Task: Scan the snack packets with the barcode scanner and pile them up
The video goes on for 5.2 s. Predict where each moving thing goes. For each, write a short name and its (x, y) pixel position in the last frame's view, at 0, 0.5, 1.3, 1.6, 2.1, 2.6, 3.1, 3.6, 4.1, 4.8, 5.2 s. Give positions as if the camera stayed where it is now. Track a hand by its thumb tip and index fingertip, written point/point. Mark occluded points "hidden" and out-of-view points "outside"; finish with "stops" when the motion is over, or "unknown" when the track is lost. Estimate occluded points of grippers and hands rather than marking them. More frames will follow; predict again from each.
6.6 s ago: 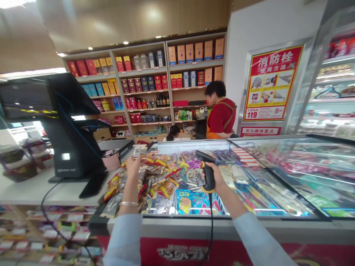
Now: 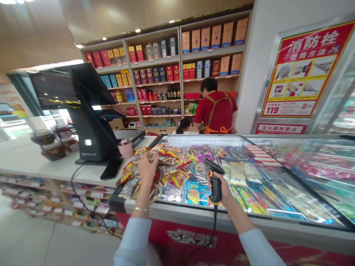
black and yellow barcode scanner: (215, 180) (214, 183) (218, 179) (221, 171) (223, 177) (223, 178) (221, 183) (222, 182) (222, 182) (223, 182) (230, 178)
red and yellow snack packet: hidden (178, 178) (178, 178) (182, 174) (184, 179) (189, 161) (183, 161) stops
left hand: (158, 155)/(151, 151) (156, 152)/(150, 151) (179, 179)/(177, 173) (184, 179)/(177, 173) (188, 187)/(181, 177) (194, 165)/(182, 155) (187, 164)/(176, 154) (187, 165)/(176, 153) (187, 165)/(176, 153) (188, 165)/(176, 153) (190, 165)/(179, 152)
right hand: (213, 173)/(209, 175) (212, 175)/(208, 177) (215, 171)/(212, 173) (219, 165)/(214, 167) (220, 168)/(216, 169) (220, 170)/(216, 173) (217, 174)/(214, 178) (218, 174)/(215, 178) (218, 174)/(215, 178) (219, 173)/(216, 178) (226, 168)/(222, 173)

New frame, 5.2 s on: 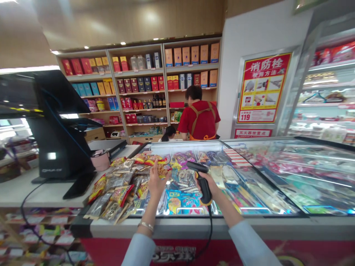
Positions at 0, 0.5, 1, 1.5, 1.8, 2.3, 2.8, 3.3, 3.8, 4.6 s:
black and yellow barcode scanner: (202, 181) (269, 184) (290, 191) (290, 189) (272, 189) (200, 187) (189, 195) (182, 193) (184, 194) (186, 178)
red and yellow snack packet: (163, 170) (228, 188) (248, 193) (247, 191) (246, 195) stops
clear packet of dark snacks: hidden hidden hidden hidden hidden hidden hidden (139, 183) (140, 182) (149, 167)
left hand: (167, 172)/(156, 159) (235, 197)/(222, 175) (255, 199)/(243, 182) (253, 198)/(242, 182) (222, 184)/(216, 171) (154, 184)/(152, 178) (145, 188)/(142, 184) (143, 184)/(144, 184) (150, 177)/(151, 185) (148, 176)/(149, 177)
right hand: (199, 172)/(196, 177) (264, 175)/(261, 178) (286, 181)/(283, 184) (287, 182)/(285, 185) (269, 180)/(263, 181) (198, 180)/(196, 184) (185, 186)/(183, 189) (179, 185)/(178, 187) (181, 185)/(179, 189) (184, 174)/(181, 175)

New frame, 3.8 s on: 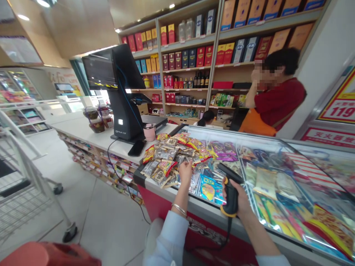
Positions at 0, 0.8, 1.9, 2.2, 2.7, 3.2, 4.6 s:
black and yellow barcode scanner: (231, 189) (239, 175) (223, 181) (223, 181) (233, 182) outside outside
clear packet of dark snacks: (183, 160) (194, 150) (189, 149) (189, 150) (191, 150) (276, 193) (310, 222)
left hand: (192, 159)/(192, 166) (192, 158)/(192, 159) (186, 157)/(187, 159) (186, 157)/(187, 160) (187, 157)/(188, 160) (265, 193)/(262, 201) (308, 226)/(299, 207)
right hand: (229, 180)/(224, 182) (237, 170)/(231, 170) (218, 175)/(217, 182) (218, 175)/(217, 182) (230, 174)/(226, 177) outside/(339, 211) outside

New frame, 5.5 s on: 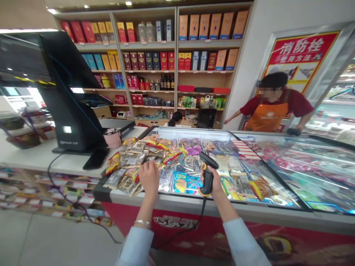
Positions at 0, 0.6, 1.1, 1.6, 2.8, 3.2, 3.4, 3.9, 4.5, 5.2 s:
black and yellow barcode scanner: (208, 173) (194, 178) (196, 178) (195, 177) (190, 177) (190, 178) (190, 178) (224, 177) (300, 191) (299, 189)
clear gold-edged snack packet: hidden (138, 170) (145, 163) (156, 163) (156, 161) (156, 160) (157, 160) (182, 165) (242, 185) (255, 186)
left hand: (156, 166)/(155, 161) (149, 172)/(149, 165) (151, 166)/(152, 160) (160, 168)/(164, 160) (152, 159)/(157, 160) (152, 159)/(156, 160) (152, 161)/(157, 159) (176, 165)/(180, 164) (236, 193)/(243, 181) (258, 198)/(252, 183)
right hand: (208, 166)/(203, 168) (193, 170)/(189, 174) (194, 170)/(190, 173) (194, 170)/(190, 173) (187, 172)/(186, 177) (187, 172)/(186, 177) (187, 171)/(186, 176) (222, 169)/(217, 171) (303, 186)/(292, 185) (302, 182)/(294, 184)

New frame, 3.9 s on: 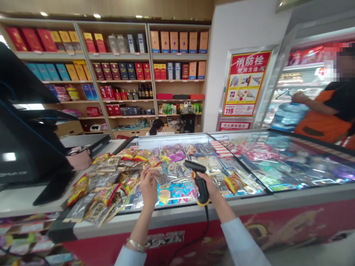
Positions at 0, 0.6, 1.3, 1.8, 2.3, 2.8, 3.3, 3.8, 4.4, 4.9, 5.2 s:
black and yellow barcode scanner: (200, 181) (261, 180) (261, 178) (260, 180) (225, 173) (179, 177) (175, 182) (176, 184) (173, 187) stops
clear gold-edged snack packet: (160, 176) (218, 185) (229, 183) (227, 186) (226, 187) stops
red and yellow snack packet: hidden hidden hidden hidden hidden (131, 176) (136, 178) (147, 176) stops
left hand: (153, 177)/(158, 176) (214, 193)/(219, 180) (233, 194)/(227, 180) (232, 192)/(227, 178) (166, 173)/(163, 160) (136, 184)/(126, 174) (142, 183)/(134, 175) (147, 173)/(147, 168) (140, 168)/(146, 166) stops
right hand: (197, 173)/(193, 176) (262, 175)/(255, 176) (262, 172)/(258, 174) (262, 173)/(257, 175) (225, 169)/(221, 169) (178, 172)/(176, 174) (174, 175)/(171, 178) (174, 175)/(170, 179) (171, 180)/(168, 186) stops

